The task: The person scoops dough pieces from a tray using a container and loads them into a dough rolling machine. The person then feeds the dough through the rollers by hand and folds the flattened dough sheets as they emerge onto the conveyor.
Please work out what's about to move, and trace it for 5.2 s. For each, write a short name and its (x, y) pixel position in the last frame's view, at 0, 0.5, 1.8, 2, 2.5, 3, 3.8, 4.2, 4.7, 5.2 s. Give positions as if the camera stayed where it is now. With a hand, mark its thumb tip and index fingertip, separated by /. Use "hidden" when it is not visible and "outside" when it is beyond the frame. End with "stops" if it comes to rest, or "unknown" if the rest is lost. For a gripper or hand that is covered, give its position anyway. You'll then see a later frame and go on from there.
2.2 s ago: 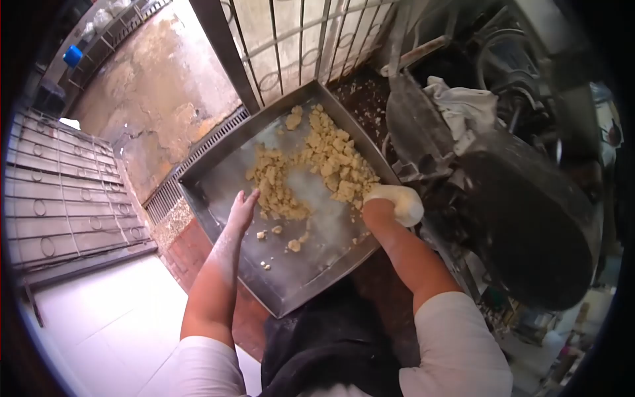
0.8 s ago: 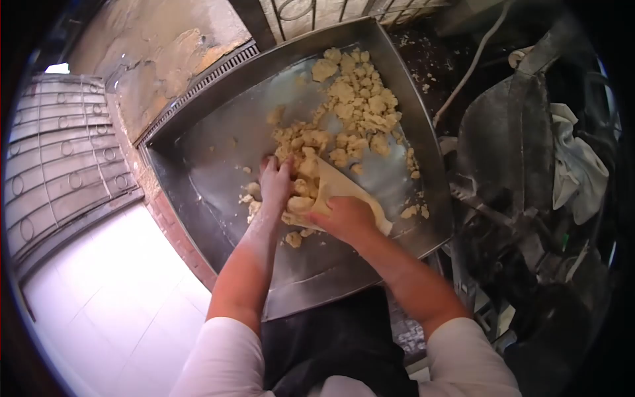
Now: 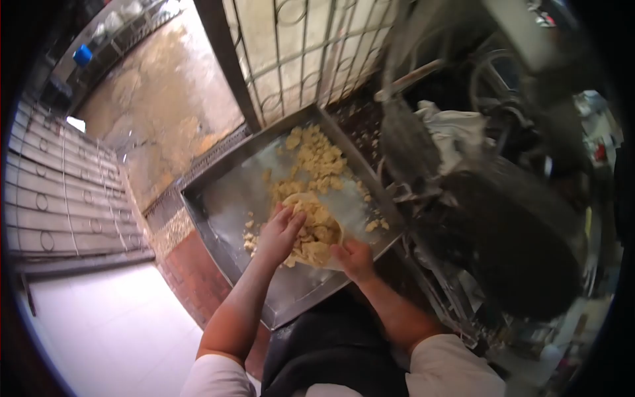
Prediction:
white plastic jug scoop: (319, 238) outside hidden hidden hidden hidden hidden (546, 324) stops
bunch of crumbly dough pieces: (312, 233) outside hidden hidden (589, 117) (592, 114) (563, 129) (553, 123) (584, 154) (590, 152)
left hand: (302, 215)/(298, 205) (454, 389)/(469, 317) unknown
right hand: (332, 246)/(339, 252) (473, 378)/(447, 382) unknown

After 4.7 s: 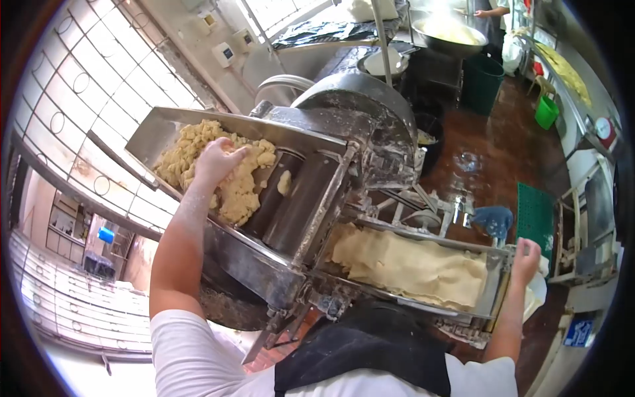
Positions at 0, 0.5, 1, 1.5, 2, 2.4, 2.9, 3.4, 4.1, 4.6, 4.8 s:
bunch of crumbly dough pieces: (213, 167) (213, 158) (226, 165) (224, 164) (222, 163) (224, 159) (221, 159) (188, 154) (219, 168) (226, 171) (227, 168)
flattened dough sheet: hidden hidden hidden hidden hidden hidden hidden hidden (345, 240) (358, 243) (369, 245)
left hand: (245, 148)/(229, 145) (248, 134)/(238, 121) (274, 152)/(268, 153) (293, 151)/(284, 158) (296, 151)/(287, 163) (294, 142)/(287, 148) (295, 148)/(291, 153) (257, 116)/(250, 121) (224, 157)/(217, 158) (267, 164)/(252, 153) (261, 145)/(249, 141)
right hand: (523, 240)/(526, 244) (480, 251)/(484, 256) (483, 263)/(483, 267) (430, 238)/(430, 243) (326, 193)/(304, 198) unknown

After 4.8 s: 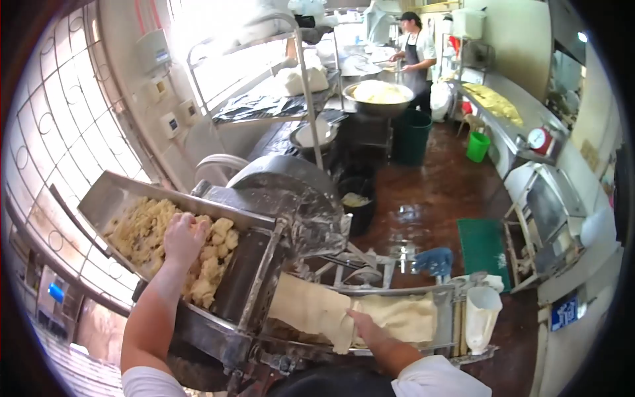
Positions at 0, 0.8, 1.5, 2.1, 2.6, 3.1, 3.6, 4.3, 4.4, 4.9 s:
flattened dough sheet: (313, 308) (322, 315) (331, 309) stops
left hand: (202, 223)/(192, 219) (224, 230)/(223, 232) (203, 233)/(200, 240) (229, 236)/(227, 248) (221, 266)/(218, 273) (182, 214)/(176, 211) (211, 227)/(198, 229) (227, 238)/(227, 247) (216, 224)/(215, 233) (182, 212)/(172, 208)
right hand: (345, 308)/(348, 317) (376, 312)/(385, 309) (385, 307)/(391, 308) (386, 308)/(391, 308) (389, 307)/(391, 309) (389, 309)/(389, 310) (386, 310)/(387, 312) (293, 281)/(286, 285) (274, 272)/(263, 277) (252, 270)/(242, 274)

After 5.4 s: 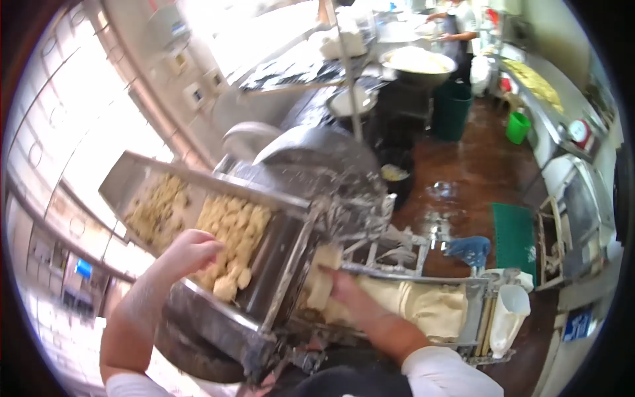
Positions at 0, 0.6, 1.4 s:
flattened dough sheet: (322, 275) (338, 288) (366, 297)
left hand: (220, 240)/(216, 243) (260, 234)/(248, 245) (218, 224)/(210, 225)
right hand: (321, 265)/(316, 265) (353, 278)/(345, 276) (416, 300)/(416, 295)

